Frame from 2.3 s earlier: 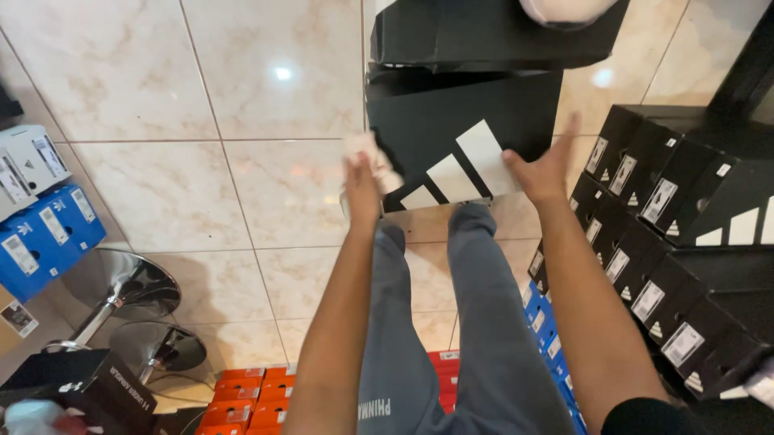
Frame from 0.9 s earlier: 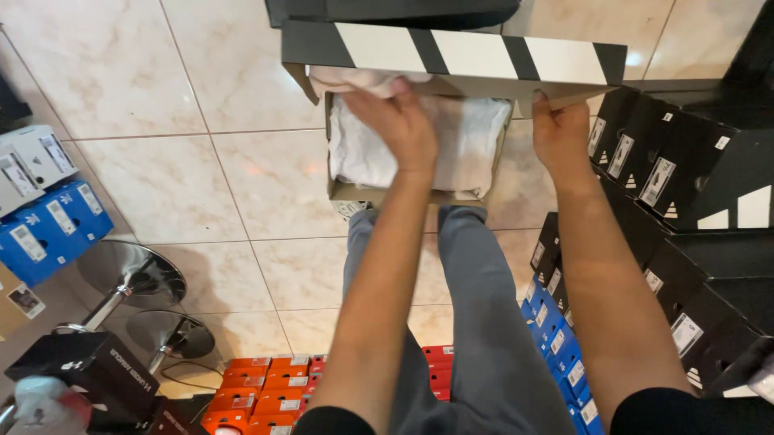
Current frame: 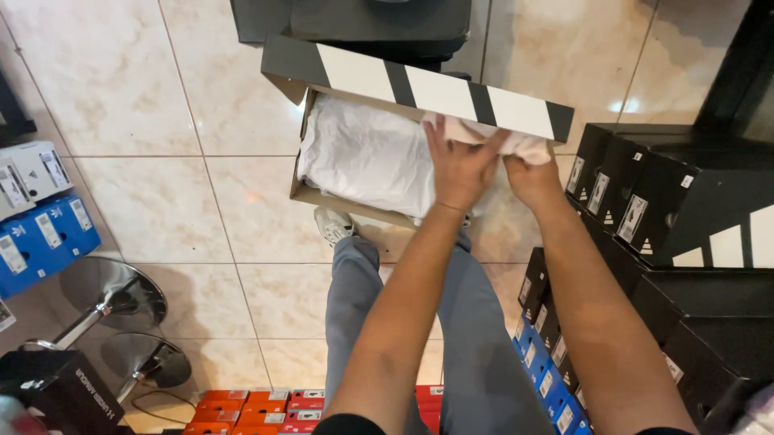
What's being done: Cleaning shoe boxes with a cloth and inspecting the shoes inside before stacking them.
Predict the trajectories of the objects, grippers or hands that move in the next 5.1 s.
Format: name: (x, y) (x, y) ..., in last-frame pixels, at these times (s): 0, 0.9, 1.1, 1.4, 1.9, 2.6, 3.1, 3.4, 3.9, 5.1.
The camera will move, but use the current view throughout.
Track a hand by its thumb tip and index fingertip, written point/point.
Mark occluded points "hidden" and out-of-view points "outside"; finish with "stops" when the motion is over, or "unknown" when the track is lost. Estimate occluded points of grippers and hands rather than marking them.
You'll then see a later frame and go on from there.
pale pink cloth: (490, 137) (270, 251) (266, 218) (326, 199) (408, 254) (721, 308) (749, 316) (747, 315) (753, 315) (430, 135)
black Adidas shoe box: (405, 139) (380, 157) (388, 154) (392, 160) (457, 193) outside outside outside outside hidden
black Adidas shoe box: hidden (429, 114) (429, 114) (429, 114) (429, 114) (429, 114) (429, 114) (429, 114) (429, 114) (404, 130)
left hand: (495, 148)/(501, 127) (242, 235)/(261, 238) (259, 214)/(247, 207) (323, 169)/(308, 161) (402, 221)/(380, 228) (724, 269)/(683, 251) (748, 276)/(702, 254) (749, 274)/(697, 250) (759, 275)/(703, 251) (342, 135)/(320, 118)
right hand: (507, 155)/(507, 141) (475, 200)/(451, 179) (433, 182)/(488, 163) (427, 180)/(475, 158) (515, 189)/(534, 170) outside outside outside outside (409, 147)/(421, 115)

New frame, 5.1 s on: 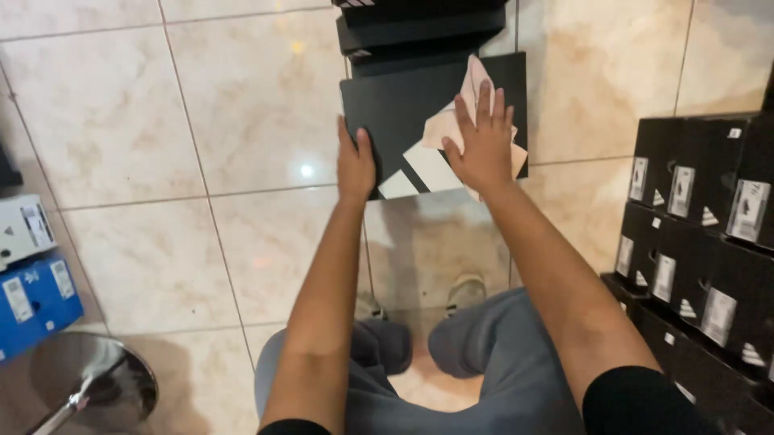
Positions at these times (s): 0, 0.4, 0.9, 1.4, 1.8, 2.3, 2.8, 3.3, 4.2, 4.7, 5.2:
pale pink cloth: (469, 121) (424, 129) (394, 102) (465, 91) (391, 111) (401, 122) (521, 129) (451, 177) (370, 141) (374, 158) (325, 209)
black Adidas shoe box: (433, 127) (443, 121) (446, 135) (443, 140) (448, 142) (443, 137) (444, 137) (444, 133) (453, 141) (446, 144) (448, 178)
left hand: (363, 132)/(337, 118) (360, 128)/(348, 114) (365, 141)/(354, 127) (366, 140)/(355, 127) (365, 140)/(355, 125) (366, 138)/(357, 120) (367, 139)/(358, 125) (371, 140)/(359, 127) (364, 148)/(353, 131) (362, 136)/(362, 133) (323, 171)/(333, 184)
right hand: (444, 139)/(457, 97) (415, 138)/(406, 107) (351, 85)/(359, 86) (445, 76)/(451, 74) (388, 139)/(372, 113) (406, 144)/(402, 119) (530, 91)/(532, 79) (464, 177)/(462, 164) (487, 144)/(505, 117) (477, 157)/(534, 122) (559, 132)/(556, 120)

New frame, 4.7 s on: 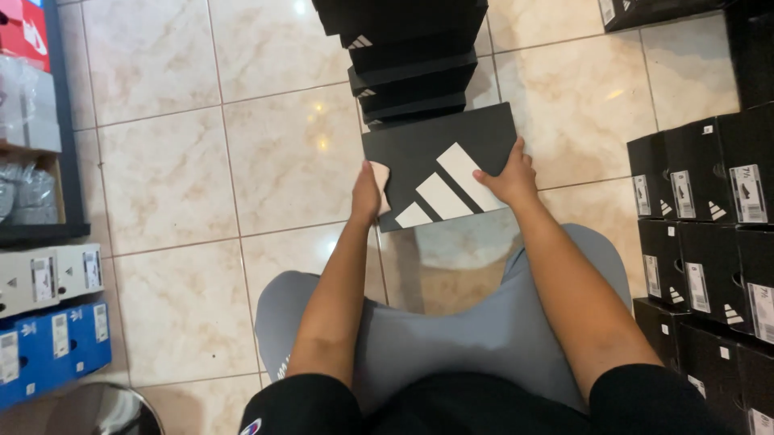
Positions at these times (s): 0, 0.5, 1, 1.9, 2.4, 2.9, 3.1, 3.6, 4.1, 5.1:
pale pink cloth: (380, 186) (333, 217) (400, 94) (411, 83) (439, 87) (311, 243) (336, 246) (339, 263) (356, 348) outside
black Adidas shoe box: (443, 167) (444, 184) (423, 158) (423, 159) (425, 155) (436, 178) (437, 199) (436, 202) (462, 232) outside
left hand: (367, 163)/(369, 169) (329, 175)/(341, 199) (414, 109)/(380, 86) (424, 98)/(421, 78) (450, 107)/(447, 88) (309, 189)/(326, 217) (330, 188)/(340, 196) (340, 255)/(342, 228) (383, 288)/(369, 274) outside
right hand: (474, 178)/(521, 144) (540, 139)/(538, 132) (499, 132)/(500, 103) (508, 144)/(506, 119) (513, 141)/(510, 117) (521, 151)/(515, 129) (498, 147)/(507, 144) (496, 175)/(508, 169) (535, 212)/(552, 195) outside

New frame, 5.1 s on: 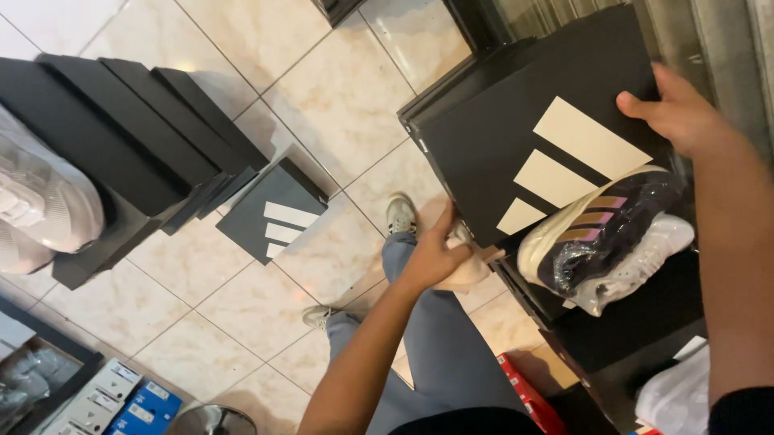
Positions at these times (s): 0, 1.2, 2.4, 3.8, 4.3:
pale pink cloth: (467, 268) (489, 249) (322, 304) (248, 219) (278, 243)
black Adidas shoe box: (538, 135) (560, 131) (448, 229) hidden hidden
black Adidas shoe box: (273, 211) (273, 211) (273, 211) (291, 223) (286, 225)
left hand: (464, 252)/(450, 199) (485, 208)/(457, 183) (269, 333)/(299, 296) (256, 246)/(245, 243) (252, 249)/(239, 243)
right hand: (622, 106)/(626, 77) (637, 101)/(639, 70) (321, 322)/(312, 298) (240, 222)/(253, 207) (289, 255)/(272, 250)

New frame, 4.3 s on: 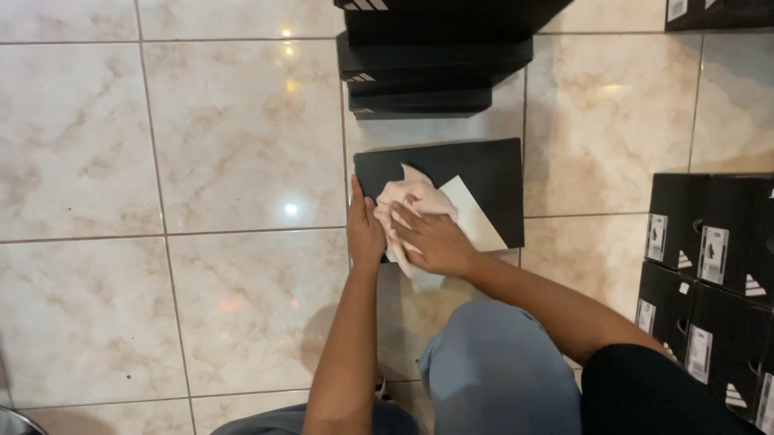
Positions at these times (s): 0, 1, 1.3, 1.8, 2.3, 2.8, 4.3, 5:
pale pink cloth: (411, 215) (502, 168) (514, 233) (533, 181) (486, 265) (436, 162) (562, 270) (366, 295)
black Adidas shoe box: (440, 199) (442, 203) (443, 194) (453, 205) (451, 225) (446, 224) (460, 203) (404, 240)
left hand: (370, 197)/(355, 174) (373, 196)/(355, 172) (379, 201)/(342, 178) (408, 225)/(390, 202) (409, 252)/(387, 237) (410, 192)/(390, 151) (310, 194)/(348, 181) (273, 247)/(252, 228)
right hand: (411, 245)/(393, 220) (497, 174)/(521, 147) (519, 231)/(531, 222) (531, 189)/(545, 186) (474, 274)/(490, 266) (441, 177)/(449, 160) (532, 226)/(497, 237) (376, 319)/(340, 296)

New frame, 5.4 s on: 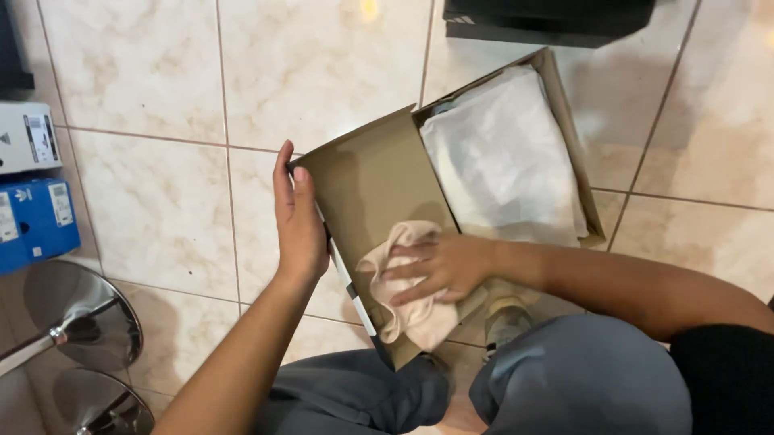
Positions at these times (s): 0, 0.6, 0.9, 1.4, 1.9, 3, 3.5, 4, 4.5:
pale pink cloth: (411, 288) (390, 211) (384, 276) (501, 228) (620, 213) (628, 194) outside hidden hidden
black Adidas shoe box: (441, 199) (435, 193) (440, 187) (474, 198) (522, 166) (510, 193) (637, 322) hidden hidden
left hand: (296, 172)/(285, 146) (303, 145)/(293, 114) (307, 135)/(297, 103) (369, 136)/(360, 84) (472, 210)/(488, 164) (433, 224)/(406, 219) (446, 365)/(391, 317) unknown
right hand: (432, 295)/(389, 293) (407, 232)/(368, 215) (401, 293)/(363, 283) (540, 211)/(506, 215) (624, 194)/(619, 162) (592, 177)/(597, 137) outside unknown

